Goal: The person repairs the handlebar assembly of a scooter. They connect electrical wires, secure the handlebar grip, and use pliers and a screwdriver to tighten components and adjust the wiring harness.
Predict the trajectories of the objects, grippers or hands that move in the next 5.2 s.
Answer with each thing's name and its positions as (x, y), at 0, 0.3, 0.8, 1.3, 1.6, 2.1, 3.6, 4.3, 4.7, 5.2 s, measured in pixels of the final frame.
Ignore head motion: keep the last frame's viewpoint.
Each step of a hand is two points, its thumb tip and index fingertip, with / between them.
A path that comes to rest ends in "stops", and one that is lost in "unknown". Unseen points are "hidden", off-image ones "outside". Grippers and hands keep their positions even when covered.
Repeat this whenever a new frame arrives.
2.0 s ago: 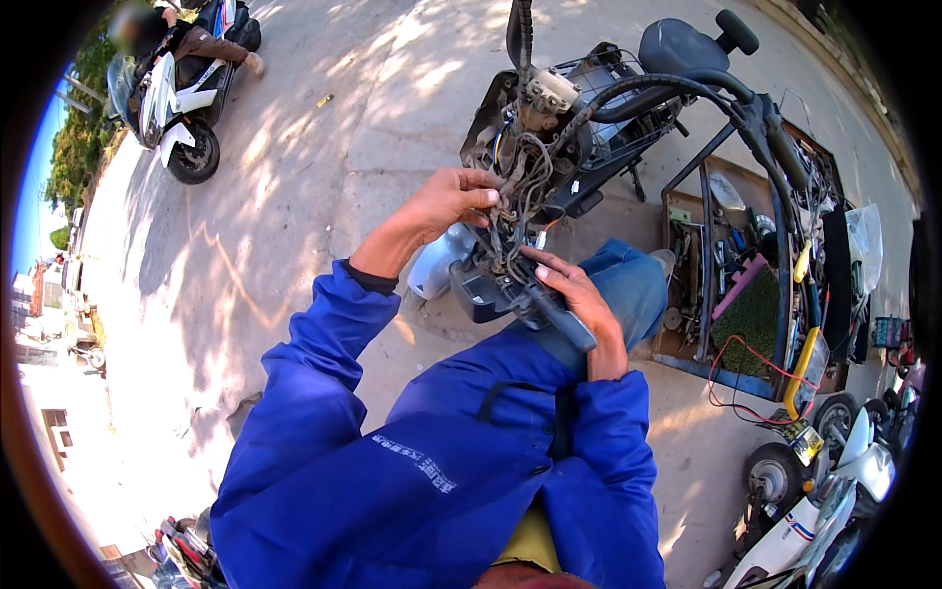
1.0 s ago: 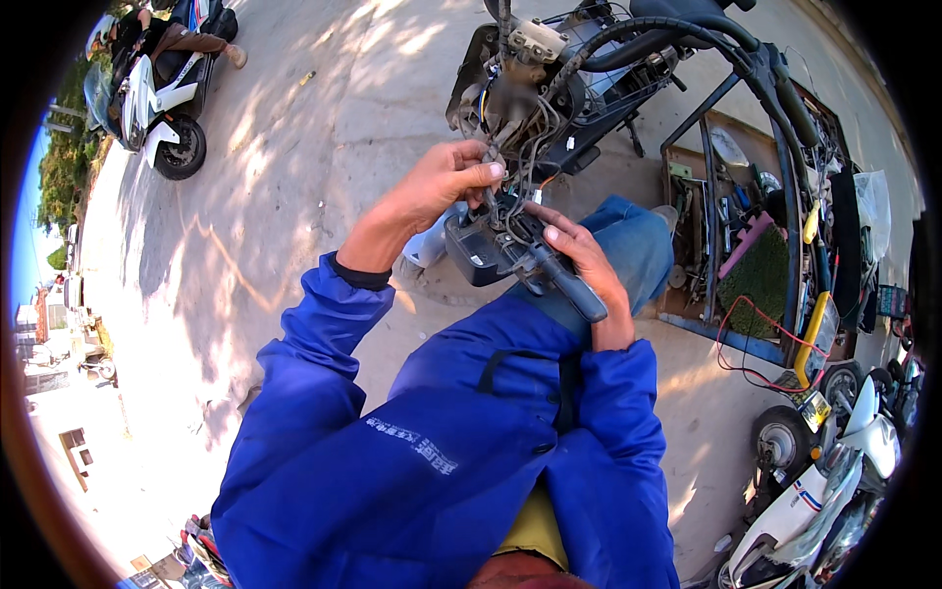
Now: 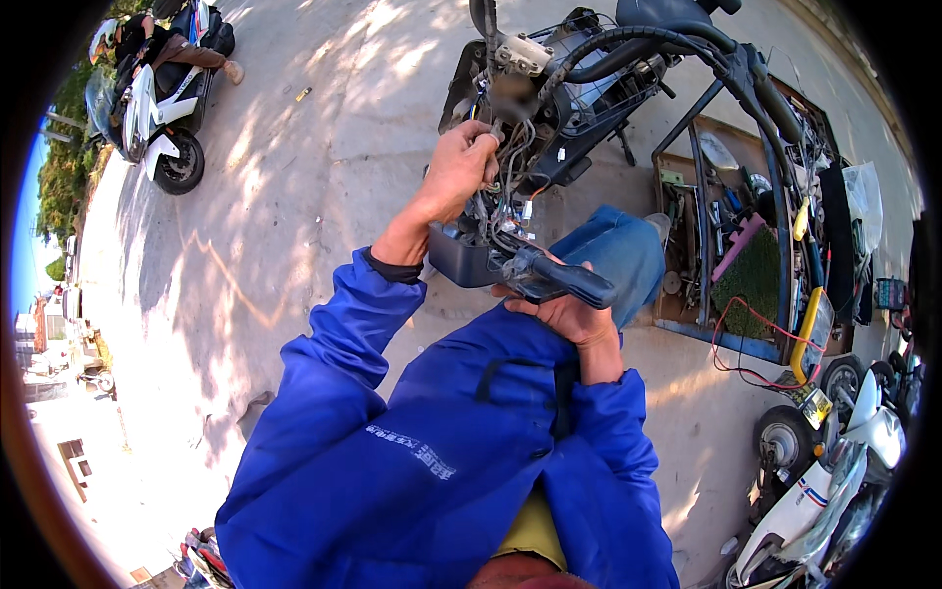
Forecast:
black scooter display unit with mounting bar: (512, 267) (522, 253) (519, 229) (540, 215) (547, 215) (550, 217) (583, 207) (540, 222) (524, 221) (531, 217)
dusty wiring harness: (503, 162) (506, 157) (509, 141) (499, 128) (513, 135) (509, 136) (523, 144) (507, 140) (493, 133) (504, 134)
left hand: (494, 139)/(500, 141) (494, 138)/(501, 141) (493, 147)/(498, 144) (508, 150)/(521, 159) (510, 148)/(519, 162) (502, 149)/(510, 154) (513, 180)/(528, 174) (494, 191)/(509, 187) (480, 200)/(495, 194) (498, 202)/(510, 194)
right hand: (588, 259)/(519, 242) (567, 282)/(520, 263) (561, 229)/(548, 254) (582, 175)/(572, 199) (595, 181)/(577, 195) (604, 194)/(578, 198) (624, 217)/(593, 196) (583, 218)/(566, 207) (567, 216)/(560, 200) (550, 232)/(573, 199)

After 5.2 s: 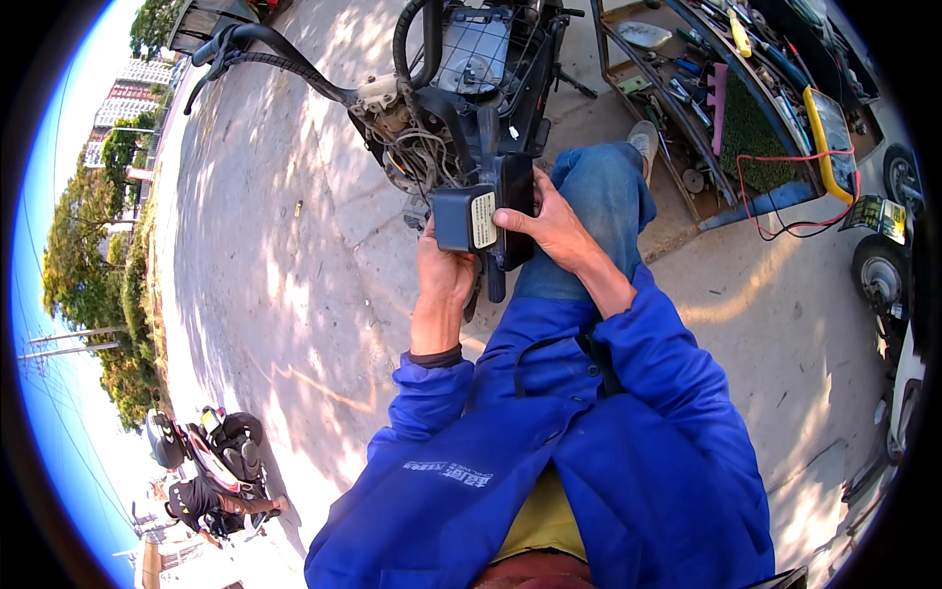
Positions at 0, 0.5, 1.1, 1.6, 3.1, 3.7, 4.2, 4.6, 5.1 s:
black scooter display unit with mounting bar: (486, 211) (522, 193) (534, 195) (539, 196) (524, 205) (526, 211) (530, 209) stops
dusty wiring harness: (421, 159) (432, 162) (437, 163) (436, 160) (444, 170) (433, 172) stops
left hand: (454, 214)/(461, 202) (472, 201)/(484, 199) (489, 198)/(498, 200) (493, 200)/(494, 191) (495, 220)/(484, 218) (486, 215)/(478, 212) (484, 213)/(479, 215) stops
right hand: (498, 214)/(521, 169) (545, 160)/(508, 168) (555, 151)/(507, 168) (560, 157)/(516, 159) (551, 214)/(544, 139) (558, 210)/(546, 141) (560, 196)/(543, 149) stops

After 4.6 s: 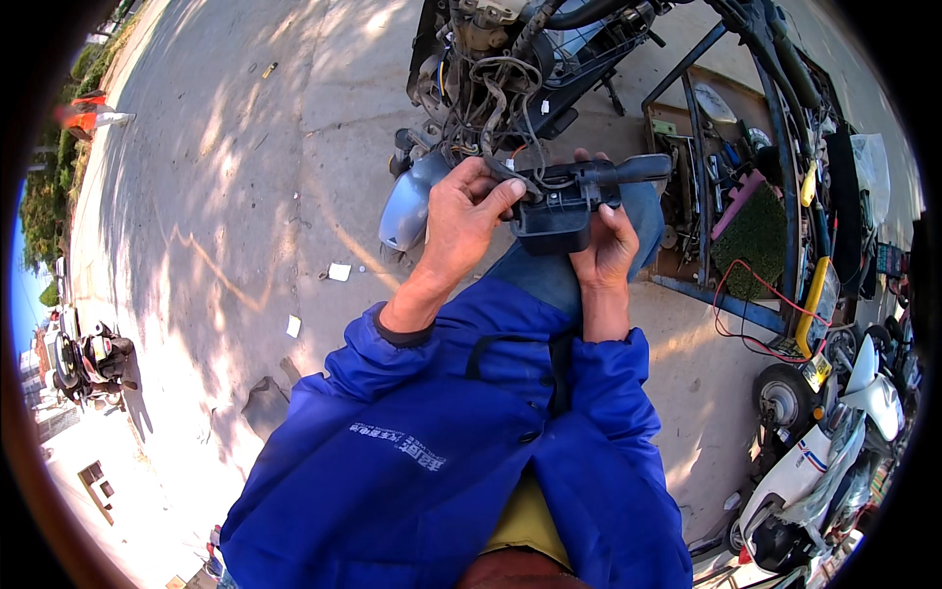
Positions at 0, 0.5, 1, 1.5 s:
left hand: (518, 184)/(511, 185) (516, 181)/(511, 180) (513, 215)/(493, 184) (537, 251)/(499, 193)

